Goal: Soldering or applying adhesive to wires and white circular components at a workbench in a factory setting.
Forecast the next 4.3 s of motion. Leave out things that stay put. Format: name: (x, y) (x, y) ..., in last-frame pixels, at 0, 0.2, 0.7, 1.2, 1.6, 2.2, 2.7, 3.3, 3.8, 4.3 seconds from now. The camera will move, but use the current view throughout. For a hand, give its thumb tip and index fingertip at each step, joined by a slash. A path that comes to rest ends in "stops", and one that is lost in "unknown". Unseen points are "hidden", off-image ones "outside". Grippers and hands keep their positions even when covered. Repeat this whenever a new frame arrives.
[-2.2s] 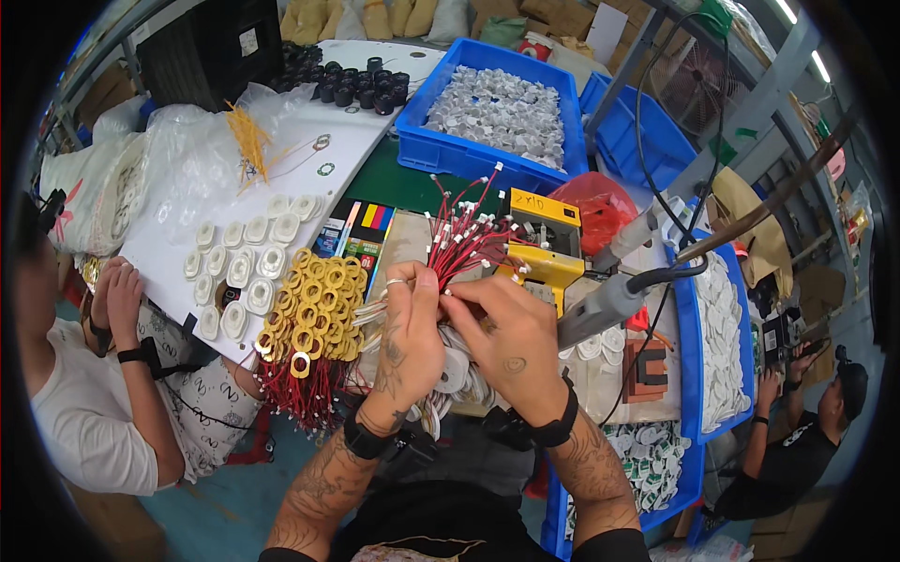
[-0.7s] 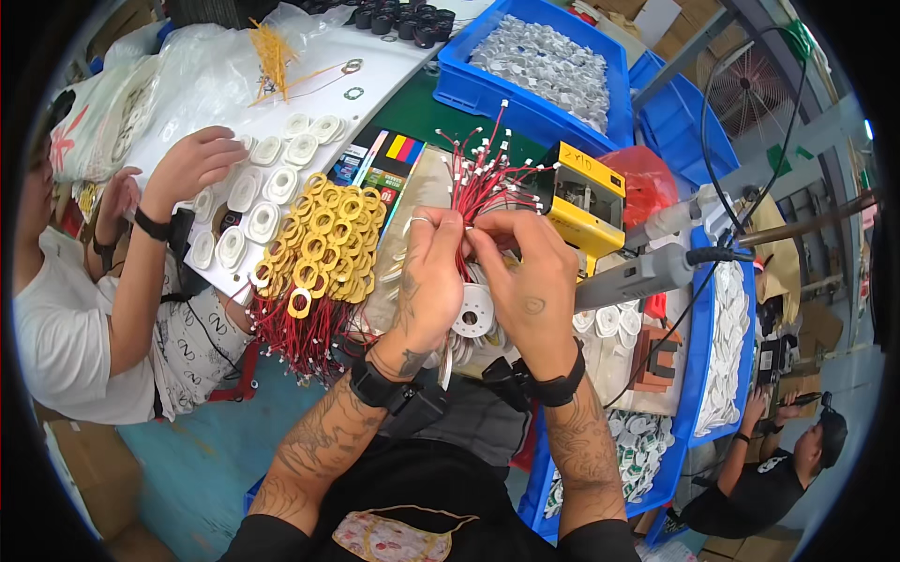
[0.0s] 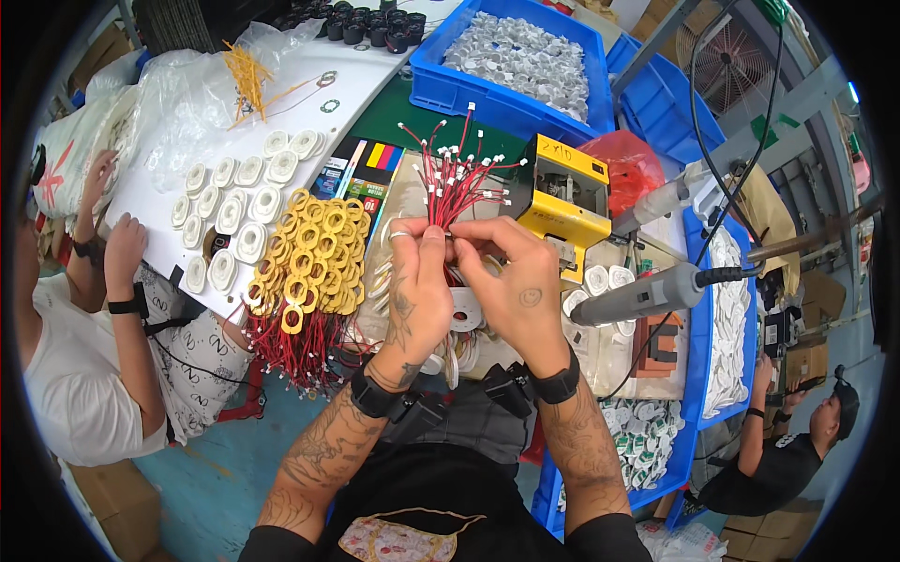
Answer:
left hand: (434, 229)/(441, 231) (437, 234)/(441, 232) (439, 243)/(441, 241) (432, 241)/(434, 237) (432, 242)/(433, 235) (432, 245)/(435, 235) (441, 236)/(451, 227) (442, 249)/(457, 244) (436, 251)/(448, 234) (450, 264)/(459, 249)
right hand: (461, 243)/(467, 237) (466, 244)/(469, 234) (461, 245)/(469, 237) (457, 242)/(473, 227) (453, 246)/(474, 229) (456, 239)/(458, 234) (465, 221)/(472, 211) (471, 215)/(483, 200) (472, 219)/(481, 209) (479, 219)/(492, 208)

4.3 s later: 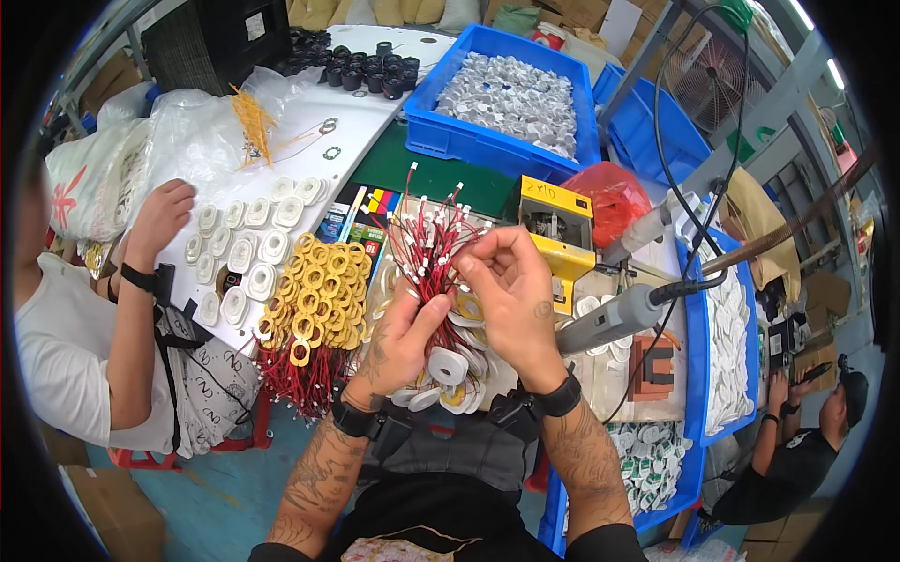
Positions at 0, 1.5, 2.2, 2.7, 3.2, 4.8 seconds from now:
bundle of red wires with white discs: (436, 303) outside outside (355, 555) outside hidden
left hand: (440, 302)/(449, 288) outside outside (374, 543)/(360, 542) outside/(346, 556) (496, 395)/(501, 373)
right hand: (463, 261)/(474, 250) (362, 524)/(357, 515) (361, 512)/(359, 502) (370, 512)/(365, 503) (377, 521)/(370, 512) (570, 345)/(573, 315)

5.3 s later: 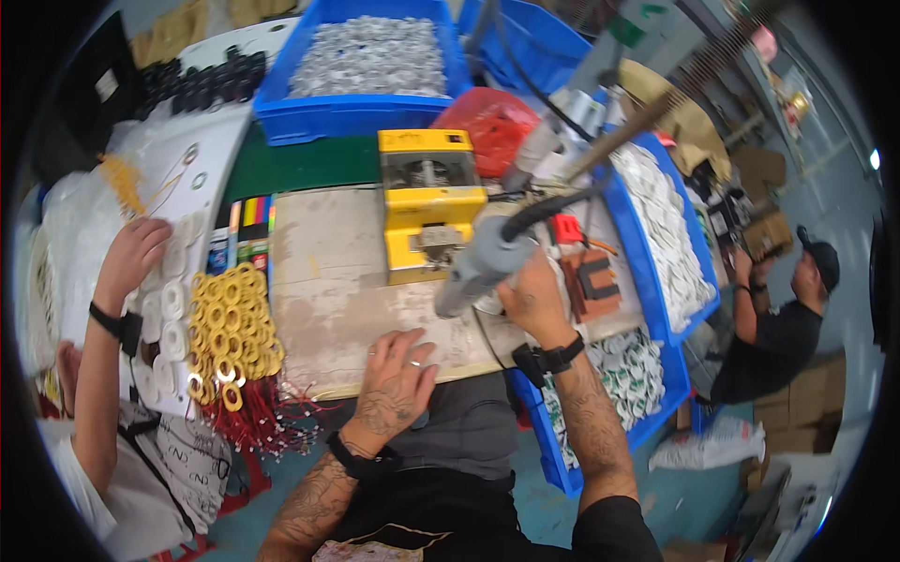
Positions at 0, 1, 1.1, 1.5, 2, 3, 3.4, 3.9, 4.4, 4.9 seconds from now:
grey electric screwdriver: (485, 261) (485, 261) (485, 261) (485, 261) (485, 261) (485, 261) (495, 262) (504, 301) (530, 299) (512, 308)
white round plastic housing: hidden (442, 333) (442, 330) (418, 327) (386, 320) (391, 333) stops
yellow ring with red wire: hidden hidden hidden hidden hidden hidden hidden hidden (121, 435) (180, 498)
left hand: (433, 373)/(433, 349) (417, 351)/(412, 332) (418, 351)/(414, 334) (421, 354)/(413, 327) (381, 355)/(363, 325) (389, 355)/(390, 331) (359, 354)/(347, 332) (214, 346)/(202, 344) (114, 450)/(111, 435) (168, 507)/(167, 492)
right hand: (493, 273)/(509, 230) (439, 351)/(456, 309) (442, 350)/(456, 313) (420, 348)/(427, 304) (391, 340)/(400, 294) (504, 335)/(552, 267) (456, 292)/(516, 226) (466, 325)/(518, 249) (501, 317)/(551, 248) (484, 328)/(532, 248)

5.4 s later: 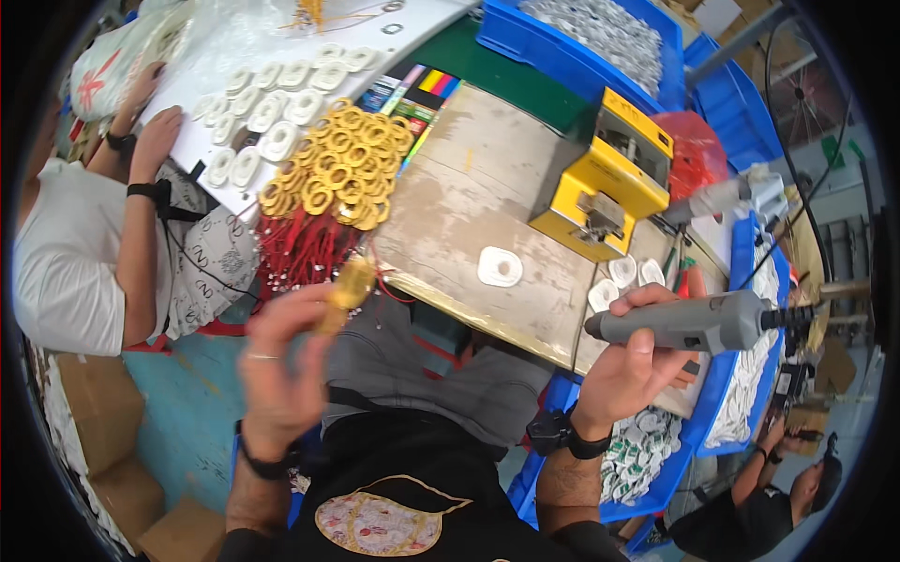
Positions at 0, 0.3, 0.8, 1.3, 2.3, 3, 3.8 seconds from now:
grey electric screwdriver: (679, 323) (699, 347) (694, 339) (687, 330) (683, 326) (685, 326) (682, 314)
yellow ring with red wire: (354, 281) (499, 254) (510, 266) (504, 270) (513, 271) stops
left hand: (319, 334)/(319, 300) (461, 283)/(484, 248) (455, 297)/(504, 275) (465, 292)/(502, 272) (470, 295)/(509, 276) stops
right hand: (645, 327)/(695, 271) (669, 346)/(705, 295) (663, 337)/(702, 293) (651, 329)/(693, 285) (644, 328)/(686, 278) (641, 328)/(686, 282) (647, 320)/(696, 272)

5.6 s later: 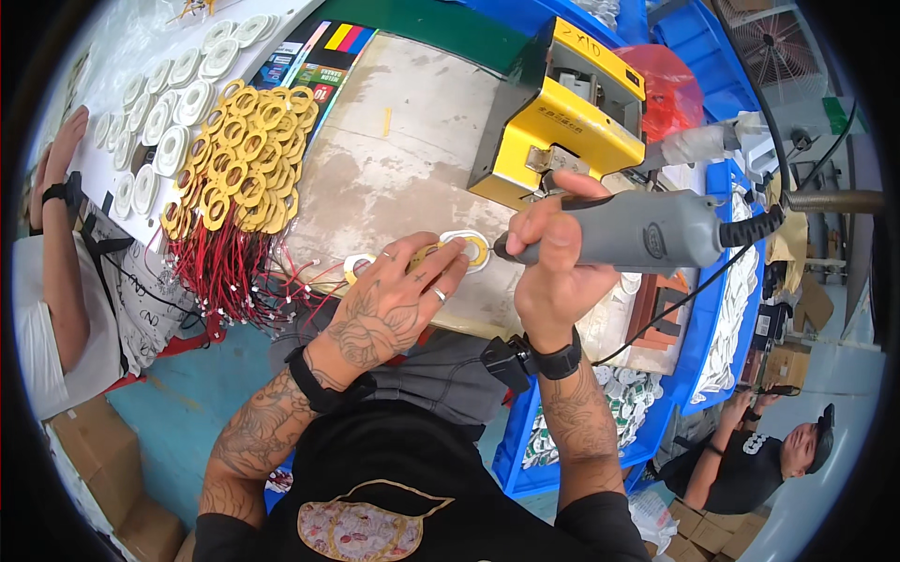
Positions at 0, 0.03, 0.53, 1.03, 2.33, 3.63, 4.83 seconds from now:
grey electric screwdriver: (619, 233) (617, 233) (603, 229) (719, 205) (577, 232) (689, 297) (689, 297)
white round plastic housing: (465, 250) (466, 250) (465, 251) (469, 255) (470, 255) (430, 133) (457, 19)
yellow ring with red wire: (470, 251) (470, 251) (469, 252) (472, 256) (470, 257) (430, 130) (457, 19)
yellow ring with red wire: hidden hidden hidden hidden hidden (410, 159) (351, 291)
left hand: (430, 296)/(467, 258) (430, 296)/(468, 258) (428, 296)/(467, 259) (428, 296)/(471, 261) (438, 295)/(460, 265) (408, 181)/(413, 141) (347, 315)/(339, 286)
right hand: (546, 218)/(561, 171) (545, 219)/(560, 171) (523, 215)/(537, 185) (676, 159)/(664, 123) (500, 217)/(509, 197) (611, 353)/(679, 320) (402, 75)/(445, 60)

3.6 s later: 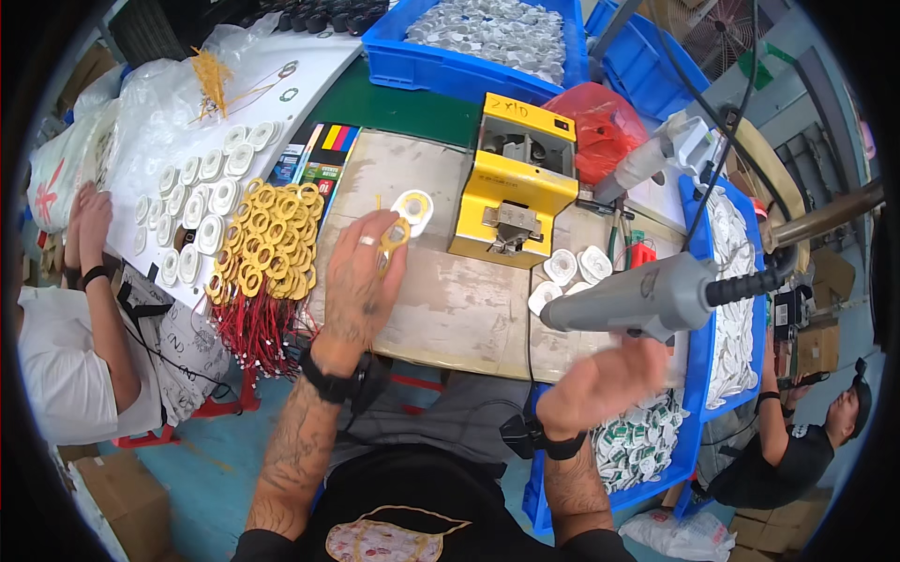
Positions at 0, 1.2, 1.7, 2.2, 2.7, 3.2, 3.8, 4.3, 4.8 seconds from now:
grey electric screwdriver: (633, 299) (633, 299) (633, 299) (633, 299) (633, 299) (618, 257) (634, 277) (632, 280) (636, 212)
white round plastic housing: (412, 211) (416, 111) stops
white round plastic housing: hidden hidden hidden (579, 300) (464, 309) stops
yellow ring with red wire: (412, 208) (416, 111) stops
yellow ring with red wire: (395, 235) (360, 342) (398, 328) (405, 335) (403, 328) (466, 308) stops
left hand: (397, 252)/(394, 220) (359, 362)/(351, 339) (392, 345)/(393, 329) (406, 353)/(405, 333) (399, 361)/(392, 329) (442, 333)/(452, 318) (443, 331)/(458, 315) (447, 336)/(457, 317) (437, 341)/(463, 319)
right hand: (569, 361)/(630, 322) (383, 166)/(416, 146) (553, 329)/(573, 303) (567, 313)/(599, 284) (450, 326)/(490, 295) (530, 284)/(622, 243) (554, 290)/(628, 239) (550, 291)/(613, 238) (596, 205)/(588, 166)

